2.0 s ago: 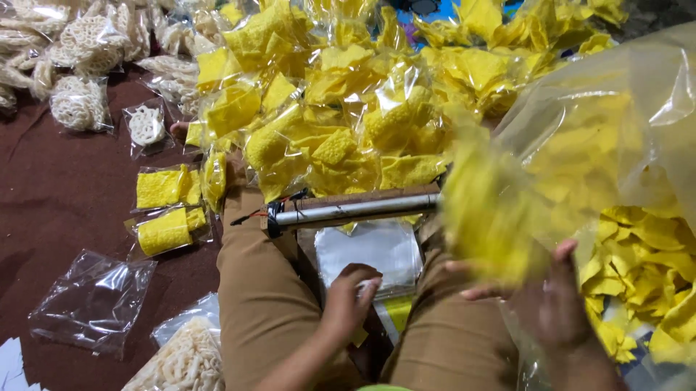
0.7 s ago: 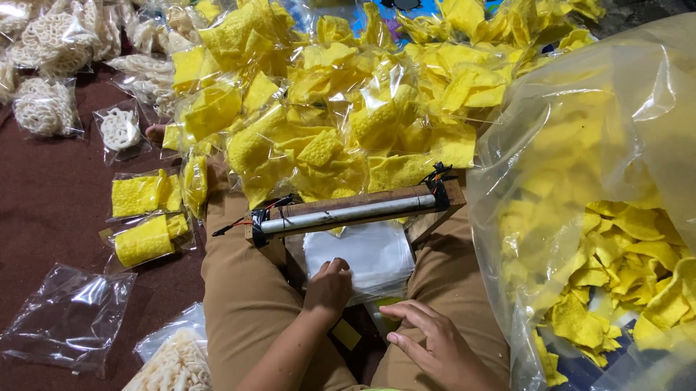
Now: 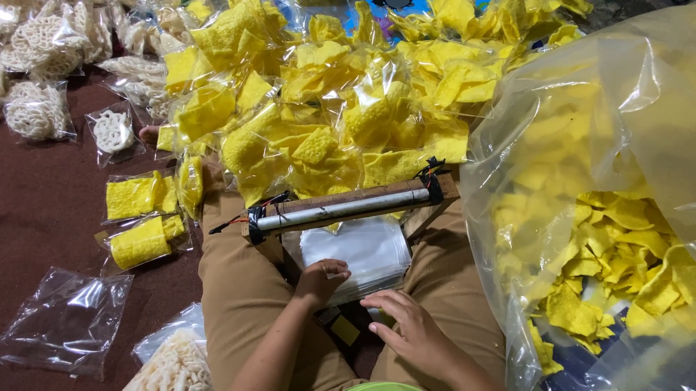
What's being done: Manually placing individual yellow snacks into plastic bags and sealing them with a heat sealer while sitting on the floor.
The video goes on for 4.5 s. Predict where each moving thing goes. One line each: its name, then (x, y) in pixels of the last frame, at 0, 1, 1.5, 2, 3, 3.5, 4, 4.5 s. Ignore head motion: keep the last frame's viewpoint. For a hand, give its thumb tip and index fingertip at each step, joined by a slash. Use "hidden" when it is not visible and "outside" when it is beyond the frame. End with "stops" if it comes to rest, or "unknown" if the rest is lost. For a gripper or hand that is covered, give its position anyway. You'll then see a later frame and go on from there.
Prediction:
small clear plastic bag: hidden (429, 301) (434, 305) (362, 329) (405, 299) (380, 327) (438, 352) (439, 352)
long yellow cracker: hidden hidden hidden (589, 240) (471, 318) (422, 323) (450, 344) (439, 352)
left hand: (347, 277)/(346, 275) (397, 313)/(405, 295) (413, 321)/(409, 325) (327, 346)/(345, 320) (395, 266)/(400, 263) (432, 339)/(436, 319) (448, 384)/(453, 325) (445, 383)/(455, 326)
right hand: (375, 327)/(365, 306) (451, 315)/(456, 314) (559, 280)/(559, 281) (578, 259)/(598, 252) (504, 373)/(503, 367) (460, 361)/(459, 356) (472, 363)/(471, 360) (461, 369)/(471, 366)

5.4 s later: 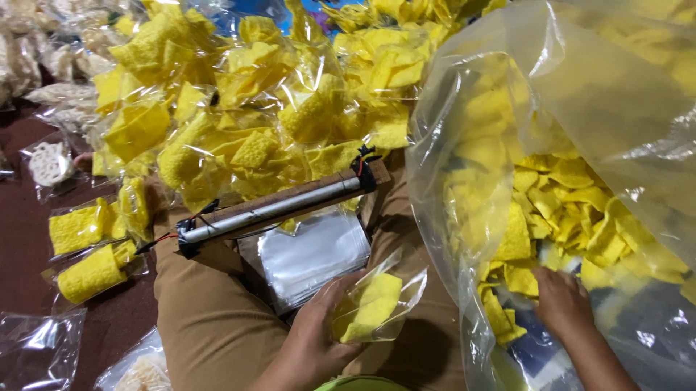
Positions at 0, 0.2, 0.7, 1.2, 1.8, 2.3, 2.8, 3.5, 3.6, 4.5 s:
small clear plastic bag: (378, 302) (373, 296) (371, 305) (349, 313) (344, 299) (350, 324) (353, 322) (343, 333) (354, 324) (338, 323)
long yellow cracker: (368, 307) (360, 299) (365, 296) (295, 306) hidden hidden hidden hidden hidden hidden
broad yellow cracker: hidden hidden (443, 309) (374, 299) (342, 296) (348, 328) (347, 327) (336, 345) (346, 334) (329, 333)
left hand: (370, 339)/(364, 277) (366, 331)/(351, 266) (369, 315)/(342, 266) (352, 319)/(330, 271) (346, 331)/(323, 271) (358, 360)/(340, 302) (296, 338)/(292, 335) outside/(274, 337) outside/(328, 331) (292, 346)/(292, 339)
right hand: (538, 307)/(537, 276) (556, 294)/(556, 278) (487, 337)/(483, 303) (411, 307)/(411, 290) (355, 349)/(370, 307) (357, 370)/(358, 324) (413, 342)/(397, 323) (396, 307)/(391, 299) (388, 321)/(388, 310) (379, 319)/(377, 310)

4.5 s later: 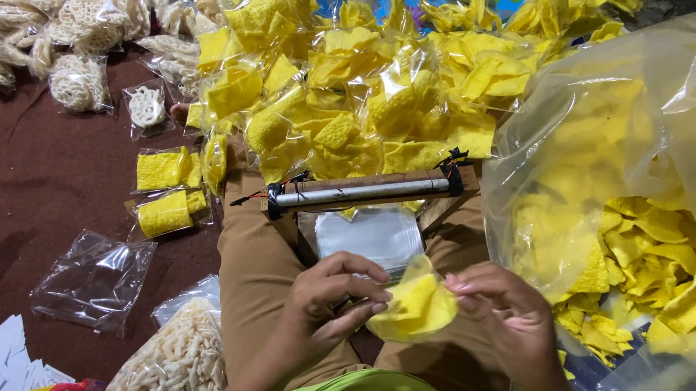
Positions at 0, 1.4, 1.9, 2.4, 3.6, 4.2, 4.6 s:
small clear plastic bag: (413, 302) (384, 251) (383, 248) (383, 246) (458, 13) stops
small clear plastic bag: hidden hidden hidden hidden hidden (427, 289) (464, 320)
broad yellow cracker: (415, 306) (381, 262) (380, 259) (379, 258) hidden hidden hidden
left hand: (383, 309)/(385, 303) (339, 218)/(339, 217) (339, 212)/(339, 220) (339, 221)/(343, 219) (364, 276)/(363, 279) (392, 277)/(391, 276) (434, 320)/(434, 274)
right hand: (463, 305)/(462, 295) (432, 211)/(435, 207) (432, 209)/(436, 205) (437, 215)/(438, 213) (465, 293)/(455, 267) (467, 284)/(474, 267) (544, 337)/(537, 323)

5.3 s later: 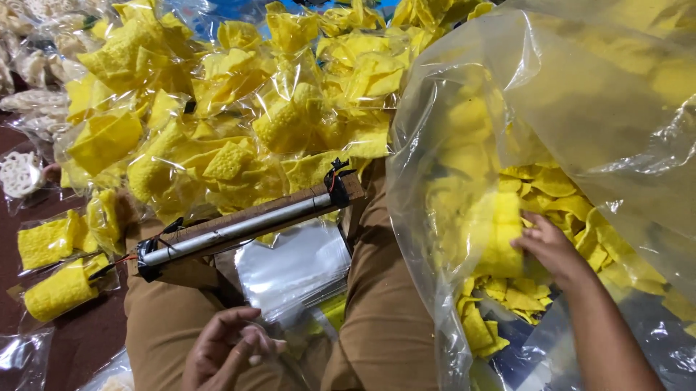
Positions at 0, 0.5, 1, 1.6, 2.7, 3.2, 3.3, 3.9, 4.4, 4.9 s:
small clear plastic bag: (299, 348) (300, 347) (295, 358) (298, 353) (301, 357) (325, 342) (326, 336) (318, 324) (330, 327) (317, 324)
rectangular yellow cracker: (496, 234) (505, 302) (503, 272) (519, 280) (499, 270) (502, 281) (498, 281) (520, 246) (363, 309) (350, 321)
left hand: (252, 340)/(259, 312) (254, 329)/(257, 304) (255, 338)/(260, 313) (250, 337)/(256, 313) (262, 342)/(269, 315) (303, 335)/(311, 316) (309, 319)/(315, 303) (309, 311)/(312, 287) (327, 314)/(323, 284) (331, 320)/(328, 282)
right hand: (516, 245)/(521, 214) (583, 298)/(570, 264) (516, 296)/(537, 272) (538, 280)/(548, 255) (542, 266)/(561, 232) (509, 274)/(505, 271) (525, 276)/(492, 261) (570, 280)/(576, 264) (390, 352)/(386, 325) (383, 368)/(390, 368)

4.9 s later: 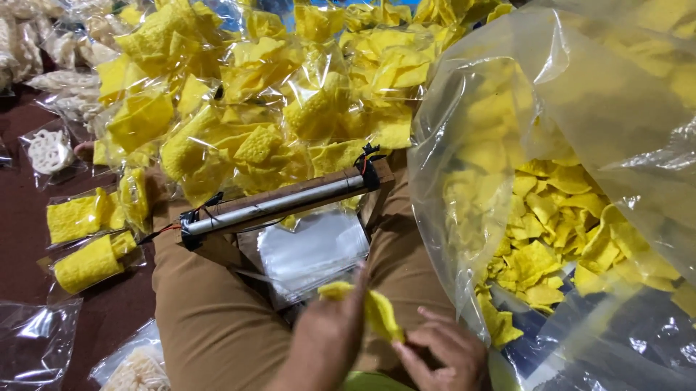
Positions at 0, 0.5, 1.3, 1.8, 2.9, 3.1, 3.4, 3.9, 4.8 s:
small clear plastic bag: (343, 299) (344, 305) (391, 298) (417, 340) (428, 341) (415, 328) (407, 323) (408, 339) (366, 337)
rectangular yellow cracker: (368, 304) (339, 301) (386, 313) (406, 345) (425, 349) (412, 339) (404, 333) (389, 341) (368, 336)
curved yellow cracker: hidden hidden hidden (450, 292) (439, 334) (428, 324) (421, 316) hidden hidden
small yellow cracker: hidden hidden (498, 323) (498, 323) (499, 327) (499, 328) (534, 297) (426, 341) hidden
left hand: (356, 296)/(358, 258) (379, 345)/(407, 320) (382, 323)/(384, 289) (405, 363)/(413, 322) (426, 366)/(422, 329) (411, 344)/(408, 314) (405, 341)/(399, 307) (397, 370)/(400, 326) (360, 383)/(333, 285)
right hand: (403, 346)/(409, 346) (387, 372)/(379, 357) (538, 272)/(546, 260) (464, 268)/(459, 256) (463, 311)/(452, 320) (493, 310)/(497, 312) (540, 281)/(541, 284) (437, 327)/(435, 326) (441, 326)/(436, 314)

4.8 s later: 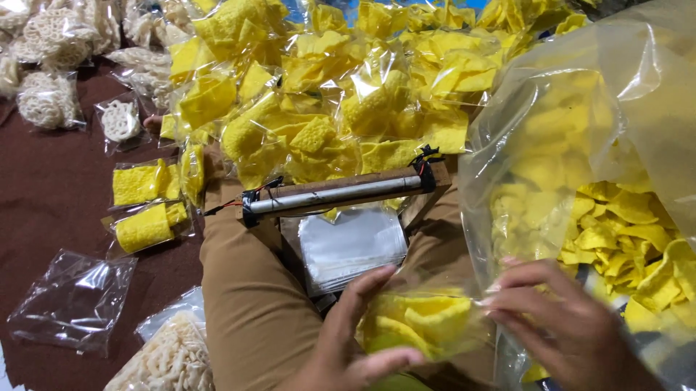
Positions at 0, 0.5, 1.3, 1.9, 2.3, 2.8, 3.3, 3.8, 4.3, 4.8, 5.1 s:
small clear plastic bag: (422, 324) (417, 305) (377, 281) (368, 254) (366, 259) (365, 257) (365, 257) (366, 287) (375, 309) hidden hidden
rectangular yellow cracker: (413, 326) (417, 305) (377, 279) (368, 256) (363, 267) (362, 265) (362, 264) (366, 289) (378, 312) hidden hidden
left hand: (421, 364)/(394, 268) (400, 332)/(410, 280) (327, 292)/(328, 291) (330, 251)/(326, 254) (317, 220)/(321, 220) (314, 216)/(316, 226) (313, 215)/(318, 223) (365, 313)/(363, 311) (273, 292)/(296, 276) (344, 274)/(346, 277) (343, 265)/(344, 273)
right hand: (498, 323)/(493, 311) (467, 334)/(459, 316) (449, 280)/(447, 269) (414, 221)/(408, 220) (412, 210)/(415, 207) (409, 209)/(412, 205) (409, 209)/(413, 206) (371, 318)/(368, 304) (401, 354)/(389, 277) (419, 317)/(414, 278) (416, 313)/(413, 274)

